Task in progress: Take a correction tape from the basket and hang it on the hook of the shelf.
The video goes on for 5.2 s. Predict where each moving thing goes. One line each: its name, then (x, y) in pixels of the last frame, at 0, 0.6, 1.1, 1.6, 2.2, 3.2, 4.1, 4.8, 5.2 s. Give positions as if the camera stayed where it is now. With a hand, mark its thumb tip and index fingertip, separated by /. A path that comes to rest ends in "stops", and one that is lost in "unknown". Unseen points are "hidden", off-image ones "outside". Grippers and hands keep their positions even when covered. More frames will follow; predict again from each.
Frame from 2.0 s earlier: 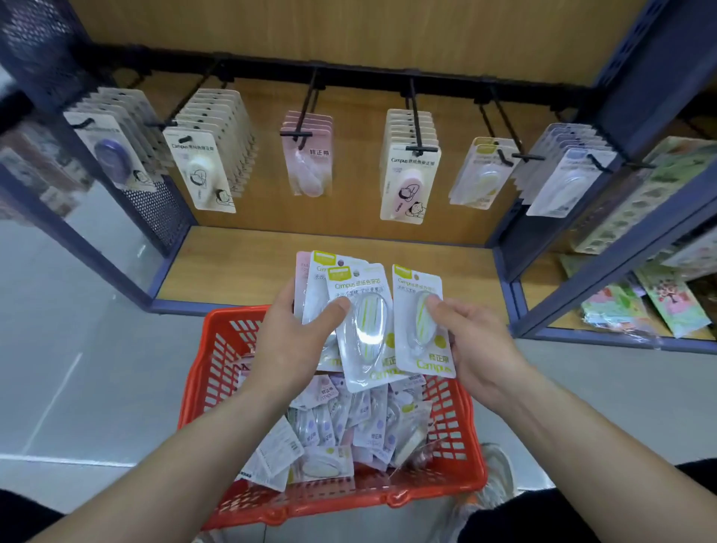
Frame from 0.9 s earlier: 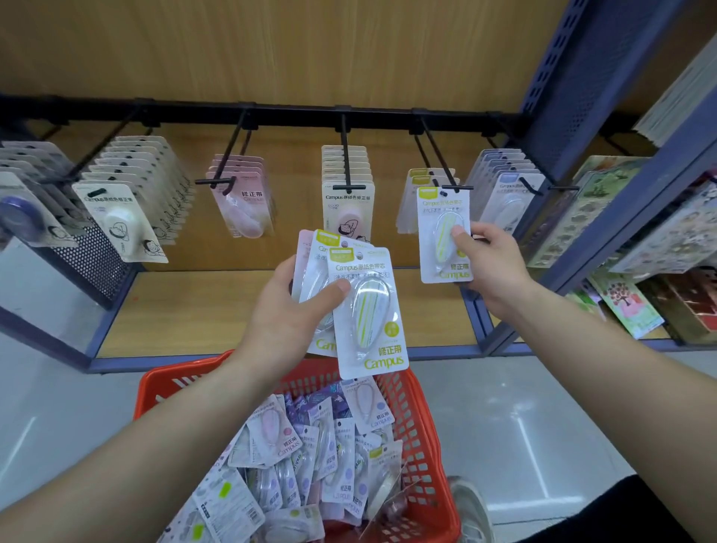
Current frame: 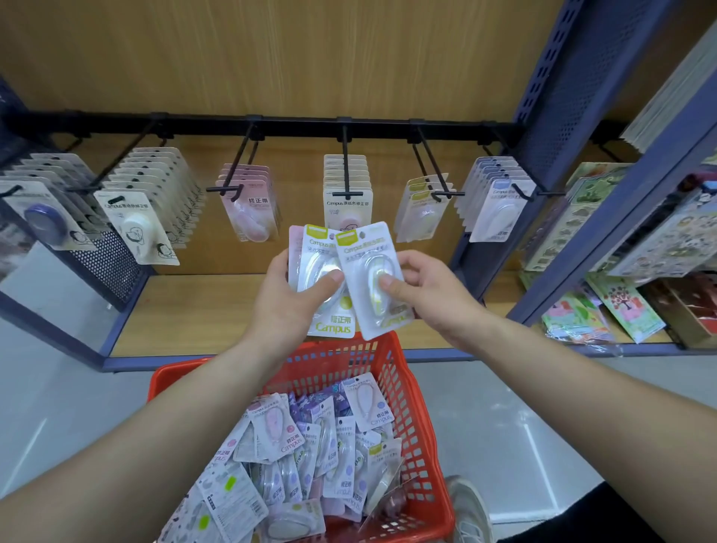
yellow-label correction tape pack: (374, 280) (437, 240) (430, 231) (425, 225) hidden hidden hidden hidden hidden
yellow-label correction tape pack: (324, 282) (342, 283) (349, 282) (348, 283) (422, 244) (427, 224) hidden hidden hidden
pink and yellow correction tape pack: hidden hidden hidden hidden (339, 279) (349, 284) (434, 241) (428, 225) hidden
pink and yellow correction tape pack: hidden hidden hidden hidden hidden (318, 260) (342, 277) (355, 281) (417, 251)
left hand: (338, 272)/(320, 249) (352, 276)/(329, 248) (360, 274)/(335, 247) (354, 275)/(339, 255) (335, 269)/(317, 245) (347, 277)/(324, 248) (352, 277)/(331, 250) (357, 281)/(344, 260) (425, 255)/(413, 240)
right hand: (379, 278)/(379, 271) (442, 237)/(443, 233) (434, 239)/(445, 260) (358, 288)/(370, 288) (426, 252)/(434, 250) (400, 260)/(401, 277) (443, 237)/(447, 225) (435, 228)/(446, 242) (452, 290)/(463, 279)

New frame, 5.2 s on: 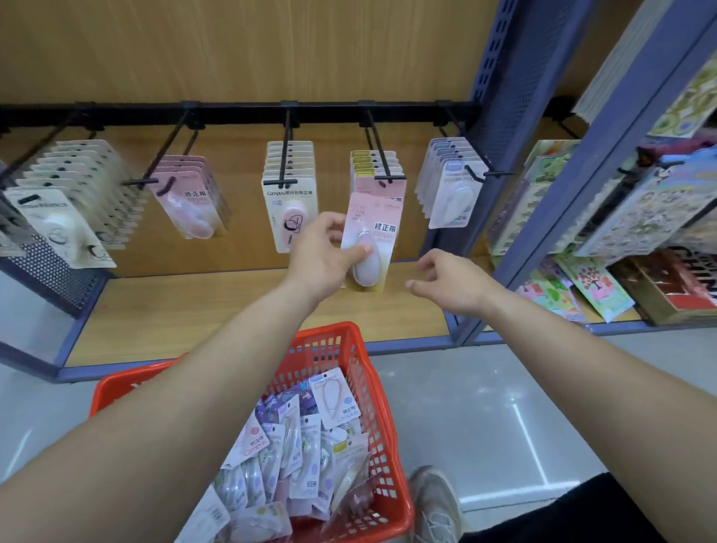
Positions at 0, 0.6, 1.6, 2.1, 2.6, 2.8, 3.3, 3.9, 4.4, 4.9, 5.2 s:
pink and yellow correction tape pack: (371, 241) (375, 224) (383, 210) stops
pink-label white correction tape pack: (247, 440) (247, 440) (247, 440) (240, 430) (255, 425) (262, 422) (268, 427) (233, 418) (185, 424) (177, 433) (165, 391)
purple-label correction tape pack: hidden hidden hidden (286, 420) (281, 418) (287, 417) (292, 412) (278, 395) (210, 433) (199, 448) (188, 412)
purple-label correction tape pack: hidden hidden hidden hidden hidden hidden hidden (255, 464) (255, 464) (268, 430) (235, 398)
left hand: (370, 244)/(358, 229) (377, 224)/(363, 211) (215, 457)/(201, 417) (231, 451)/(207, 418) (244, 451)/(225, 410) (254, 427)/(238, 410) (263, 437)/(249, 411) (234, 416)/(224, 396) (212, 435)/(199, 418) (200, 450)/(187, 427) (188, 416)/(182, 388)
right hand: (404, 280)/(418, 268) (406, 295)/(415, 281) (312, 401)/(328, 386) (273, 434)/(300, 394) (260, 444)/(293, 383) (267, 443)/(286, 406) (283, 426)/(283, 415) (280, 393)/(273, 386) (257, 409)/(265, 399) (275, 428)/(287, 414) (258, 384)/(251, 375)

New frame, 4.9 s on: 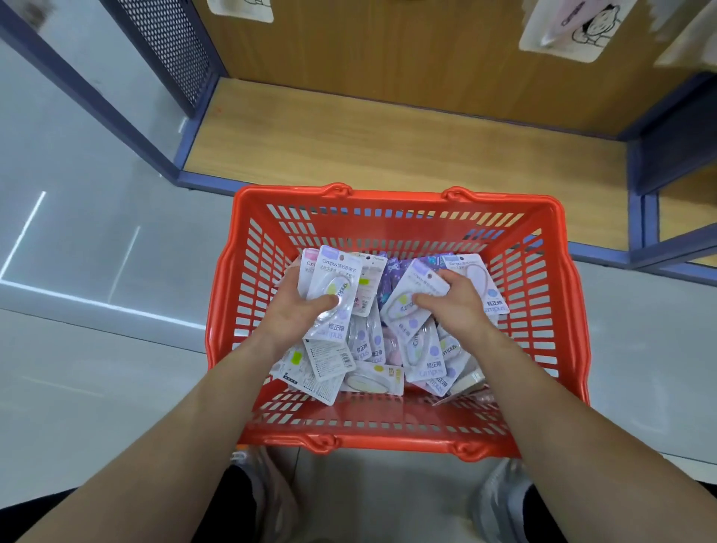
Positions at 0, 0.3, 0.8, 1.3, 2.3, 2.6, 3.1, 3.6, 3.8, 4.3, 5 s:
pink-label white correction tape pack: (308, 272) (318, 224) (340, 168) (419, 75) hidden hidden hidden hidden hidden hidden hidden
purple-label correction tape pack: (333, 294) (348, 256) (392, 213) (482, 130) hidden hidden hidden hidden hidden hidden hidden
purple-label correction tape pack: (412, 300) (429, 257) hidden outside hidden hidden hidden hidden hidden hidden hidden
left hand: (336, 297)/(320, 269) (351, 261)/(340, 226) (445, 250)/(398, 168) (519, 151)/(471, 67) unknown
right hand: (412, 298)/(422, 287) (434, 247)/(425, 233) (518, 240)/(511, 165) (639, 133)/(637, 82) unknown

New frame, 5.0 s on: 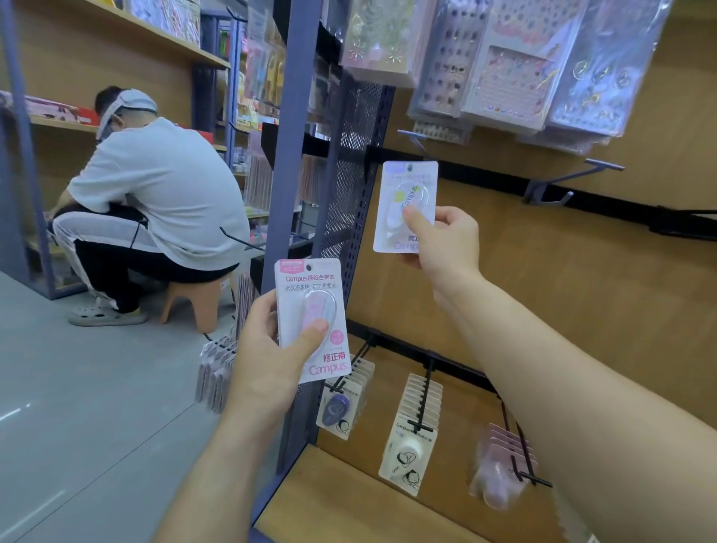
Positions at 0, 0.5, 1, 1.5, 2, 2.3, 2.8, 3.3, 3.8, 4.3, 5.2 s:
pink-label white correction tape pack: (313, 320) (329, 322) (392, 294) (546, 248) (529, 250) (533, 240) (533, 240) (533, 240) (533, 240) hidden hidden
blue-label correction tape pack: hidden (289, 311) (341, 302) (432, 298) (449, 299) (463, 306) (470, 301) (520, 314) outside outside outside
left hand: (323, 317)/(302, 288) (340, 323)/(312, 290) (349, 298)/(338, 269) (425, 292)/(422, 265) (441, 295)/(440, 264) (462, 305)/(450, 276) (462, 313)/(438, 273) (517, 322)/(496, 272) outside outside outside
right hand: (410, 207)/(415, 215) (362, 293)/(356, 301) (420, 281)/(418, 286) (588, 234)/(591, 237) (557, 248)/(565, 260) (486, 298)/(469, 290) (477, 310)/(470, 293) (533, 323)/(529, 313) outside outside outside

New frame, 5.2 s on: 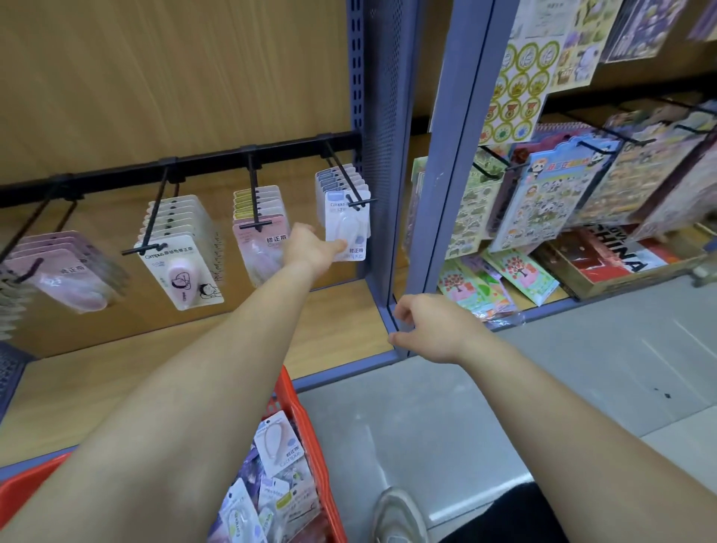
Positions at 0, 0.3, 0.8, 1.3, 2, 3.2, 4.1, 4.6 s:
blue-label correction tape pack: (277, 443) (277, 443) (277, 443) (263, 451) (207, 485) (204, 496) (217, 481) (226, 464)
cream pack with dark purple correction tape: hidden hidden (129, 499) (129, 499) (154, 503) (202, 538) (210, 534) (221, 519)
cream cartoon pack with pink correction tape: hidden hidden (154, 499) (154, 499) (154, 499) (119, 515) (152, 504) (142, 506)
left hand: (347, 239)/(314, 232) (257, 413)/(243, 375) (192, 513)/(168, 483) (165, 516)/(151, 504) (146, 528)/(133, 507) (142, 531)/(136, 513) (154, 514)/(153, 491) (159, 510)/(152, 497)
right hand: (388, 332)/(395, 313) (320, 380)/(323, 355) (248, 479)/(264, 445) (249, 469)/(267, 431) (183, 509)/(218, 472) (186, 496)/(213, 463) (196, 478)/(219, 461) (213, 459)/(222, 442)

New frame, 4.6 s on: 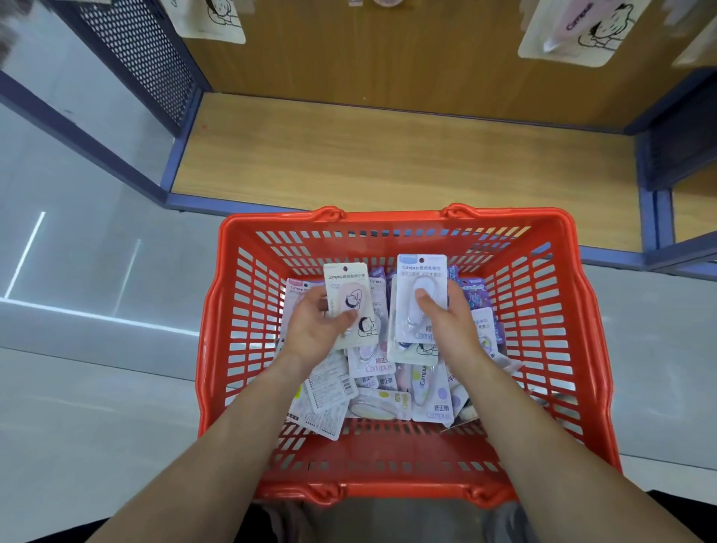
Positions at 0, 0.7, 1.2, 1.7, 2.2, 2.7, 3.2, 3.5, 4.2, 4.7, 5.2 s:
blue-label correction tape pack: (421, 298) (429, 299) (459, 299) (470, 320) (471, 326) (552, 252) outside outside (627, 85) hidden hidden
cream pack with dark purple correction tape: (412, 348) (422, 352) (454, 351) (463, 374) (466, 380) (516, 346) outside outside (537, 266) (543, 187) hidden
cream cartoon pack with pink correction tape: (352, 305) (397, 309) (430, 323) (440, 342) (441, 349) (479, 309) (486, 276) (491, 250) (507, 168) hidden hidden
pink-label white correction tape pack: (371, 353) (371, 353) (371, 353) (426, 370) (429, 376) hidden hidden hidden hidden hidden hidden
left hand: (355, 311)/(344, 294) (387, 313)/(397, 301) (392, 334)/(373, 305) (411, 353)/(366, 310) (392, 351)/(375, 311) (408, 274)/(410, 282) outside/(707, 254) outside (386, 171)/(379, 134) outside unknown
right hand: (420, 289)/(425, 273) (426, 289)/(422, 283) (454, 296)/(468, 284) (466, 314)/(467, 307) (467, 319)/(466, 311) (554, 237)/(520, 236) outside outside (610, 67)/(579, 52) unknown

